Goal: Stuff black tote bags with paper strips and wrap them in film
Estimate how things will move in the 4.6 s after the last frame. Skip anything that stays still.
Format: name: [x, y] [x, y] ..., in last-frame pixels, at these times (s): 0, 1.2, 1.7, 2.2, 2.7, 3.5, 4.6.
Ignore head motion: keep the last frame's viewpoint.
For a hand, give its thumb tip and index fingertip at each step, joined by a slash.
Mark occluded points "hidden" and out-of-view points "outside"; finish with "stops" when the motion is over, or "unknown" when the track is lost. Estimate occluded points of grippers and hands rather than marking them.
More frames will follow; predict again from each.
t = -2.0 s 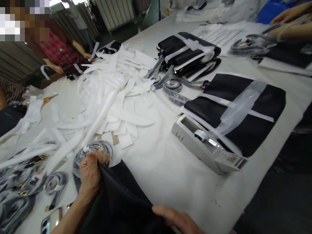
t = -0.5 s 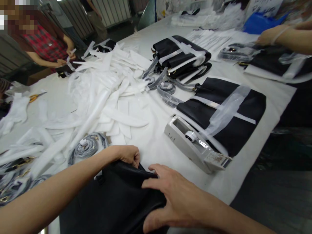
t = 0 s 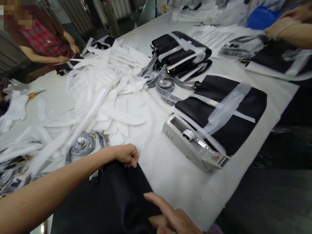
black tote bag: [105, 205] [109, 207] [103, 218] [96, 230] [113, 211] [111, 213] [112, 214]
left hand: [136, 167]/[133, 166] [130, 158]/[126, 154] [39, 183]/[51, 175] outside outside outside outside

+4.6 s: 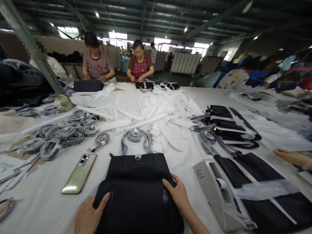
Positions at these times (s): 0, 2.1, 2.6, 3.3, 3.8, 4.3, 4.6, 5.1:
black tote bag: [138, 194] hidden hidden [134, 183] [134, 182] [138, 186] [138, 187] [136, 179]
long white foam strip: hidden [148, 121] [147, 127] [142, 142] [139, 170] [137, 171] [137, 170] [144, 176]
translucent film strip: hidden hidden hidden [191, 141] [151, 149] [156, 155] [154, 154] [158, 153]
right hand: [165, 178]/[168, 174] [153, 120]/[151, 119] [164, 115]/[170, 117] [153, 151]/[151, 142] [139, 170]/[132, 166] [141, 174]/[135, 169] [140, 173]/[134, 169] [146, 176]/[137, 177]

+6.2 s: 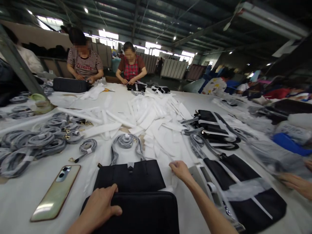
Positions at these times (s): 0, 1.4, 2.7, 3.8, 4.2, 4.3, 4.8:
black tote bag: [131, 200] [133, 194] [132, 191] [128, 196] [128, 193] [130, 198] [130, 201]
translucent film strip: [174, 177] [162, 179] hidden hidden hidden hidden hidden
left hand: [119, 209]/[118, 195] [123, 209]/[118, 191] [123, 194]/[117, 199] [111, 191]/[106, 195] [114, 202]/[108, 204] [110, 220]/[111, 209] [111, 218]/[111, 209]
right hand: [166, 169]/[169, 172] [167, 192]/[166, 202] [129, 209]/[139, 198] [129, 192]/[138, 192] [130, 191]/[138, 192] [130, 193]/[139, 194] [127, 200]/[139, 198]

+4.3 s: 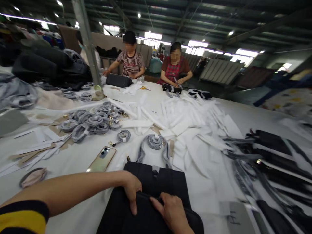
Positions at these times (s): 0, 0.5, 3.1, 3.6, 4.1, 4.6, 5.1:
black tote bag: [152, 203] [151, 205] [174, 204] [149, 216] [143, 228] [145, 221] [144, 215]
left hand: [134, 216]/[134, 205] [133, 213]/[133, 203] [237, 228]/[223, 191] outside/[172, 214] outside/[167, 220] [112, 180]/[114, 177] [115, 197]/[114, 194]
right hand: [152, 197]/[160, 202] [150, 204]/[160, 207] unknown

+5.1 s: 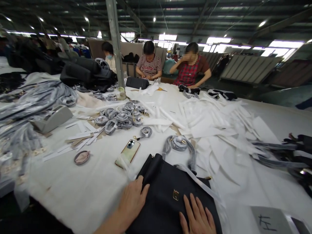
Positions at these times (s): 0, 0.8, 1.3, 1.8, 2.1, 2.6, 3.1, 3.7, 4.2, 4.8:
black tote bag: [173, 201] [172, 193] [172, 196] [172, 199] [173, 201] [168, 207] [167, 207] [166, 206] [170, 205] [181, 199]
translucent film strip: [129, 170] hidden hidden [127, 170] [127, 170] [127, 170] [127, 170] [127, 170] [224, 208] hidden
left hand: [147, 181]/[145, 180] [195, 226]/[206, 217] outside/[210, 218] outside/[213, 216] outside/[213, 216] outside/[197, 233] outside outside [182, 227]/[194, 221] [186, 223]/[202, 218]
right hand: [183, 213]/[184, 195] [214, 214]/[204, 203] [224, 172]/[228, 174] [218, 184]/[221, 170] [209, 184]/[201, 182] [189, 207]/[181, 206] [177, 223]/[173, 200] [178, 201]/[180, 201] [227, 205]/[223, 208] outside/[225, 218]

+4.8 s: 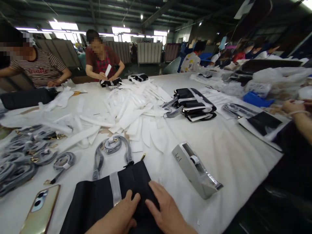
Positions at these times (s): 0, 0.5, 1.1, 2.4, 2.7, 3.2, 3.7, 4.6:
black tote bag: [115, 205] [116, 188] [116, 192] [117, 199] [119, 196] [114, 196] [115, 193] [114, 198]
curved white foam piece: [157, 138] [157, 138] [158, 138] [165, 159] [174, 153] [146, 177] [150, 183] [157, 198]
left hand: [129, 219]/[141, 196] [143, 196]/[155, 182] [145, 201]/[152, 187] [140, 214]/[153, 192] [135, 206]/[150, 196] [137, 203]/[145, 205] [146, 194]/[154, 188] [148, 189]/[154, 184]
right hand: [153, 197]/[151, 182] [161, 155]/[157, 155] [153, 135]/[153, 134] [172, 177]/[170, 167] [176, 168]/[173, 167] [153, 198]/[157, 204] unknown

